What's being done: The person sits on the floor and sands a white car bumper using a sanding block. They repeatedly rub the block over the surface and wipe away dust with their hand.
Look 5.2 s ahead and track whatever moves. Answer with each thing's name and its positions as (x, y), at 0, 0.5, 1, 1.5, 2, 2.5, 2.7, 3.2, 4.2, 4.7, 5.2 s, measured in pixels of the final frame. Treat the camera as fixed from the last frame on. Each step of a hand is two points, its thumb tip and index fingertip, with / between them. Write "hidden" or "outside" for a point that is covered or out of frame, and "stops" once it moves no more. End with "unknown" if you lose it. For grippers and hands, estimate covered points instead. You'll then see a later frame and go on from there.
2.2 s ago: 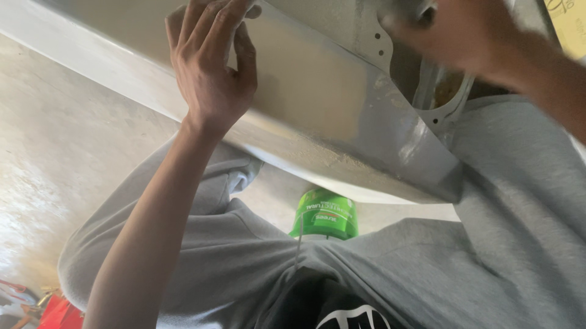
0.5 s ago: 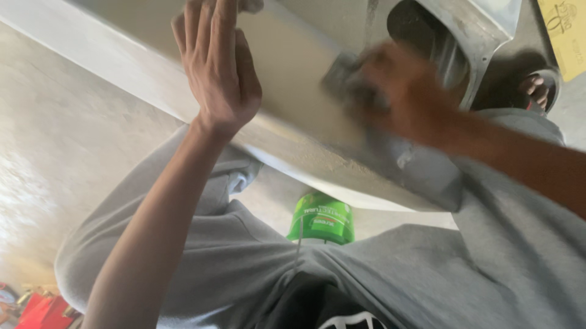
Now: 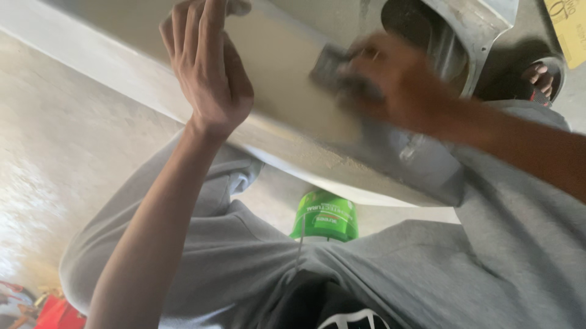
dark gray sanding block: (343, 77) (346, 91) (348, 97) (347, 88) (330, 103) (318, 107) (330, 86) (335, 108) (387, 33) outside (413, 21)
left hand: (226, 45)/outside (226, 49)/outside (226, 45)/outside (225, 45)/outside (229, 37)/outside (226, 34)/outside (229, 38)/outside (231, 38)/outside (331, 118)/(306, 44) (339, 160)/(338, 111) (325, 143)/(327, 104)
right hand: (339, 118)/(339, 89) (344, 134)/(347, 108) (349, 134)/(348, 110) (348, 121)/(343, 94) (334, 124)/(334, 101) (330, 121)/(335, 96) (346, 103)/(339, 92) (353, 104)/(334, 95) unknown

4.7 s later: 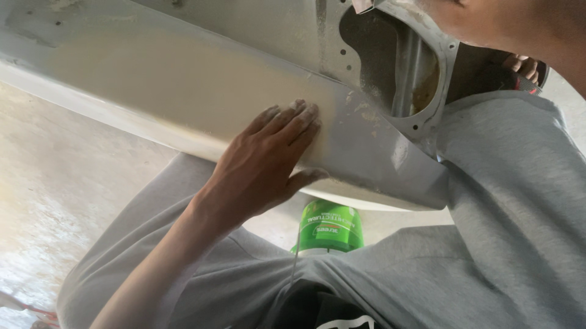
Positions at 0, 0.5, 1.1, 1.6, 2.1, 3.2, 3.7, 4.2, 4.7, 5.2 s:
dark gray sanding block: (371, 4) (373, 27) (330, 85) (324, 82) (322, 92) (326, 77) (317, 86) (316, 75) (313, 73) (315, 83)
left hand: (317, 173)/(311, 124) (301, 157)/(299, 119) (252, 85)/(246, 50) (257, 89)/(252, 65) (252, 83)/(250, 64) (244, 86)/(247, 77) (237, 92)/(246, 80) stops
right hand: (421, 13)/(434, 11) (392, 61)/(394, 17) (352, 83)/(313, 88) (348, 88)/(313, 89) (323, 114)/(306, 84) (329, 101)/(309, 79) (335, 95)/(309, 87) (325, 88)/(301, 79) (320, 87)/(297, 79) (335, 89)/(313, 87)

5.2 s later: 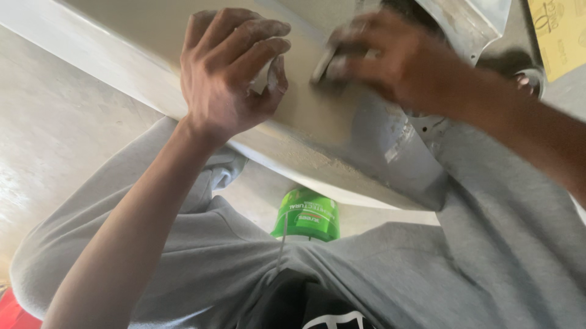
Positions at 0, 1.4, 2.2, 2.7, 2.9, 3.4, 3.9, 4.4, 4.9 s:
dark gray sanding block: (340, 68) (345, 56) (338, 73) (340, 71) (345, 59) (358, 74) (375, 106) (374, 104) (363, 95)
right hand: (358, 78)/(338, 71) (352, 74)/(333, 64) (363, 79)/(347, 68) (355, 82)/(335, 73) (355, 75)/(333, 66) (358, 94)/(347, 70) (364, 123)/(357, 89) (366, 121)/(364, 91) (358, 112)/(356, 87)

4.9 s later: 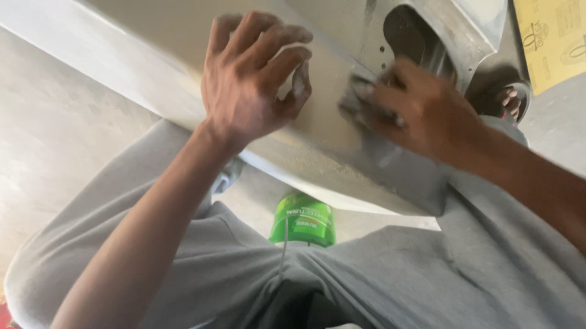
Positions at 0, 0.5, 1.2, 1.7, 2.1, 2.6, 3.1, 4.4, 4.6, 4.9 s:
dark gray sanding block: (371, 102) (366, 103) (367, 98) (369, 102) (365, 112) (372, 103) (380, 109) (384, 111) (368, 101) (384, 109)
right hand: (365, 118)/(364, 94) (367, 121)/(359, 102) (371, 118)/(363, 98) (365, 121)/(360, 99) (362, 129)/(363, 109) (355, 126)/(357, 101) (375, 131)/(370, 104) (373, 134)/(370, 101) (369, 124)/(368, 88) (377, 133)/(374, 102)

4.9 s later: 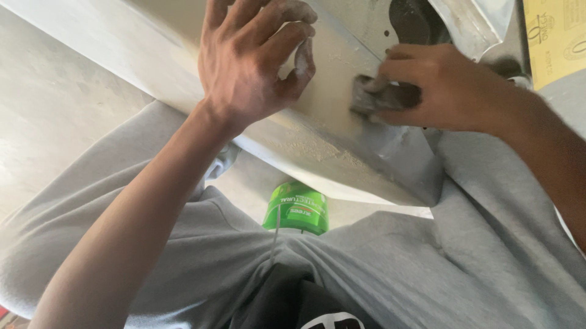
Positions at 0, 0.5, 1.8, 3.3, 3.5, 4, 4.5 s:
dark gray sanding block: (385, 96) (370, 85) (348, 59) (440, 61) (436, 61) (430, 56) (424, 59)
left hand: (291, 48)/(299, 40) (291, 45)/(299, 42) (281, 49)/(290, 45) (337, 140)/(335, 95) (344, 149)/(348, 100) (343, 143)/(342, 89) (330, 150)/(332, 104)
right hand: (376, 121)/(375, 89) (363, 107)/(374, 75) (342, 85)/(350, 44) (427, 83)/(431, 45) (425, 82)/(428, 44) (420, 78)/(421, 38) (416, 83)/(415, 46)

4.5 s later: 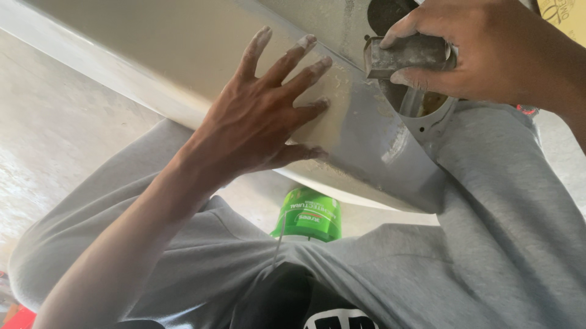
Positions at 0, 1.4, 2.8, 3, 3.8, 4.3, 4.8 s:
dark gray sanding block: (408, 57) (359, 104) (364, 101) (342, 73) (330, 68) (342, 75) (360, 92)
left hand: (319, 157)/(320, 110) (266, 67)/(271, 9) (250, 66)/outside (246, 61)/outside (250, 60)/(273, 2) (259, 57)/outside (252, 56)/outside
right hand: (403, 82)/(397, 44) (353, 116)/(354, 92) (350, 104)/(343, 77) (350, 99)/(342, 75) (341, 96)/(333, 72) (348, 99)/(338, 79) (354, 103)/(351, 81)

